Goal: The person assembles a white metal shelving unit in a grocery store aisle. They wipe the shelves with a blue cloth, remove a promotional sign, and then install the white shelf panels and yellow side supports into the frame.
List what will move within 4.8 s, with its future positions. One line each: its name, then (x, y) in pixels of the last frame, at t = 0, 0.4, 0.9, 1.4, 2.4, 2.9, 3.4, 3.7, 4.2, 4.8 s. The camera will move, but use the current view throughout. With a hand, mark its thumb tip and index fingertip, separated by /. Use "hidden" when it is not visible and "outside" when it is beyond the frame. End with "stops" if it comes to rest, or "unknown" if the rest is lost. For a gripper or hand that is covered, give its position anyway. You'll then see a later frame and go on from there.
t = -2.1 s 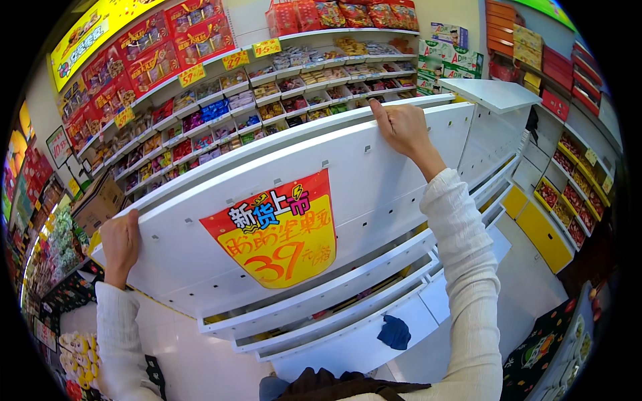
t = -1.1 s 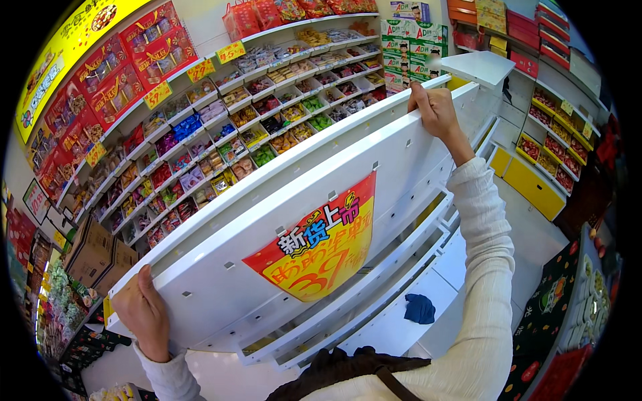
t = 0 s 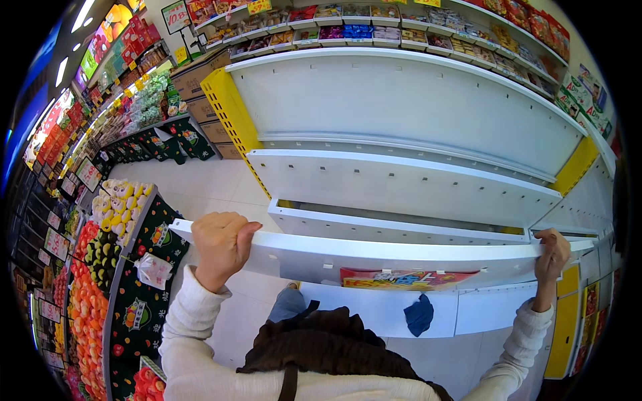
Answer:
long white metal shelf panel: (391, 259) (349, 310) (273, 319) (229, 352) (230, 347) (250, 355) (240, 363) (242, 364) (250, 362) (257, 359)
red and yellow promotional price sign: (406, 279) (360, 318) (280, 328) (234, 309) outside outside outside outside outside outside
left hand: (262, 222)/(248, 233) (251, 255)/(243, 268) (211, 297)/(196, 283) (245, 347)/(234, 331) outside outside outside outside outside outside
right hand: (551, 234)/(541, 242) (434, 341)/(460, 322) (294, 343)/(317, 344) (278, 392)/(282, 384) (256, 354)/(266, 347) (281, 353)/(290, 347) (278, 370)/(286, 367) (279, 372)/(288, 368) (287, 372)/(297, 370) (293, 371)/(302, 368)

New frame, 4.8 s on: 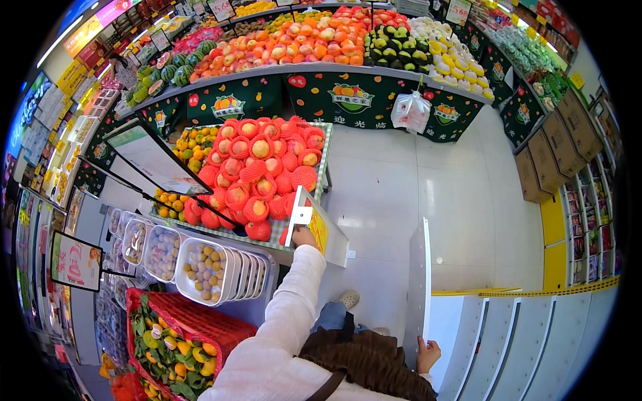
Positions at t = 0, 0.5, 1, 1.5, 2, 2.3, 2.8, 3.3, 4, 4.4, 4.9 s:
long white metal shelf panel: (419, 296) (423, 305) (381, 338) (375, 356) (350, 360) (318, 335) (299, 325) (272, 303) (299, 328) outside outside
left hand: (299, 219)/(300, 217) (396, 332)/(416, 312) (390, 358)/(397, 356) (361, 348)/(359, 343) (326, 333)/(324, 326) (294, 314)/(287, 307) (290, 329)/(299, 319) (260, 313)/(259, 305) (274, 302)/(255, 289) (477, 361)/(494, 349) (568, 360)/(571, 349)
right hand: (420, 338)/(424, 345) (415, 346)/(424, 341) (445, 396)/(439, 391) (466, 400)/(466, 390) outside (341, 347)/(347, 338) (294, 316)/(301, 302) (261, 321)/(258, 307) (408, 399)/(411, 390) outside unknown

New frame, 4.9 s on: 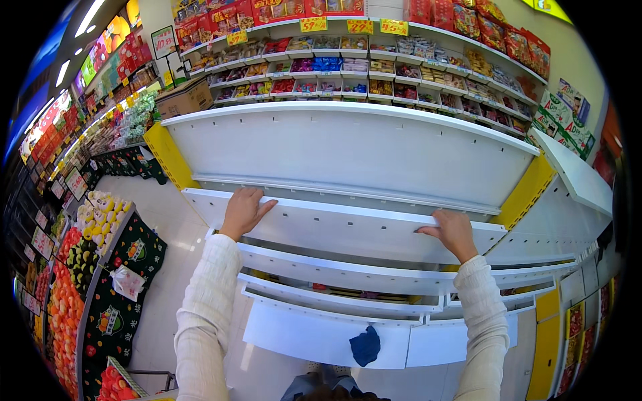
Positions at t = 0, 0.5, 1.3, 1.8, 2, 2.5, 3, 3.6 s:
left hand: (272, 200)/(259, 199) (271, 188)/(261, 201) (273, 193)/(265, 202) (256, 189)/(250, 187) (265, 171)/(250, 146) (317, 126)/(303, 95) (325, 126)/(307, 99) (240, 203)/(226, 206)
right hand: (421, 231)/(438, 221) (424, 233)/(444, 228) (427, 236)/(449, 230) (425, 230)/(438, 220) (448, 261)/(450, 256) (437, 253)/(415, 252) (440, 256)/(421, 251) (446, 250)/(424, 247)

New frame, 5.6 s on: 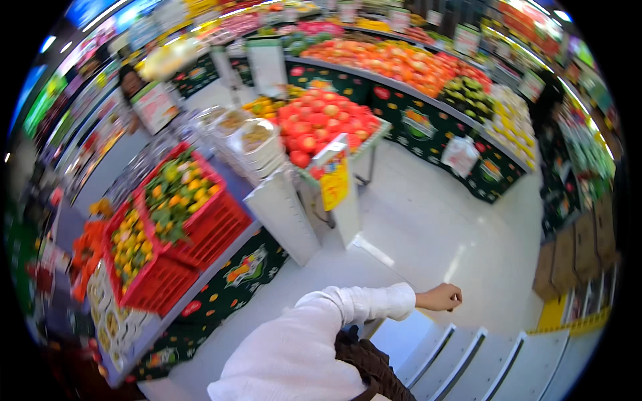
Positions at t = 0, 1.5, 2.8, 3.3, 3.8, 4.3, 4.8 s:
left hand: (457, 302)/(456, 302) (529, 392)/(538, 378) (534, 389)/(542, 379) unknown

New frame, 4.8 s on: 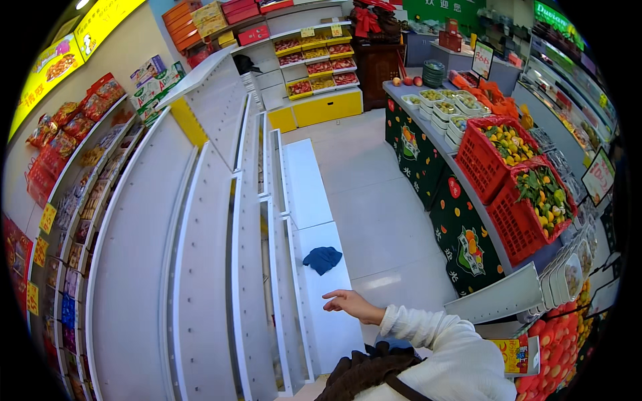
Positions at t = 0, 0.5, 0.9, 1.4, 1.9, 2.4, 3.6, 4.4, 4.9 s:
left hand: outside (180, 325)/(167, 336) (174, 307)/(167, 320) (215, 162)/(200, 158) (216, 156)/(208, 161) (220, 158)/(212, 161) (271, 225)/(270, 235) (219, 372)/(226, 368) (226, 385)/(221, 374)
right hand: (333, 301)/(322, 298) (414, 241)/(406, 240) (374, 214)/(367, 215) (310, 164)/(304, 164) (246, 151)/(252, 160) (245, 150)/(254, 153) (244, 152)/(252, 159) (222, 186)/(219, 196) (227, 186)/(226, 194)

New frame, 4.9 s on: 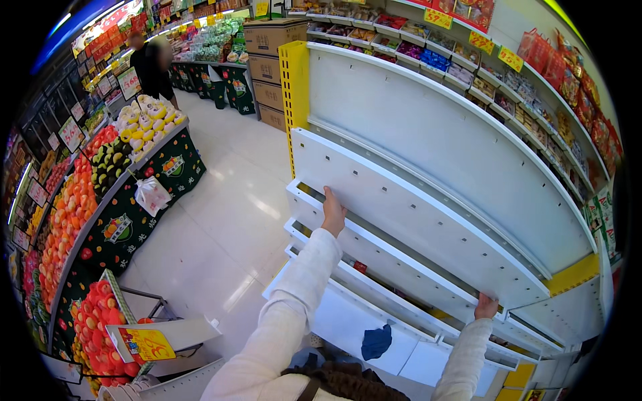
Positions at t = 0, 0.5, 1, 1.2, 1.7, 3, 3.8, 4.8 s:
left hand: (325, 184)/(339, 186) (332, 184)/(331, 190) (318, 230)/(319, 227) (297, 238)/(302, 234) (261, 131)/(260, 111) (365, 68)/(361, 58) (325, 58)/(321, 48) (204, 186)/(208, 184)
right hand: (501, 294)/(495, 288) (501, 292)/(496, 287) (491, 289)/(494, 288) (486, 292)/(503, 287) (548, 209)/(570, 199) (565, 202)/(570, 194) (566, 202)/(573, 195) (354, 39)/(368, 59)

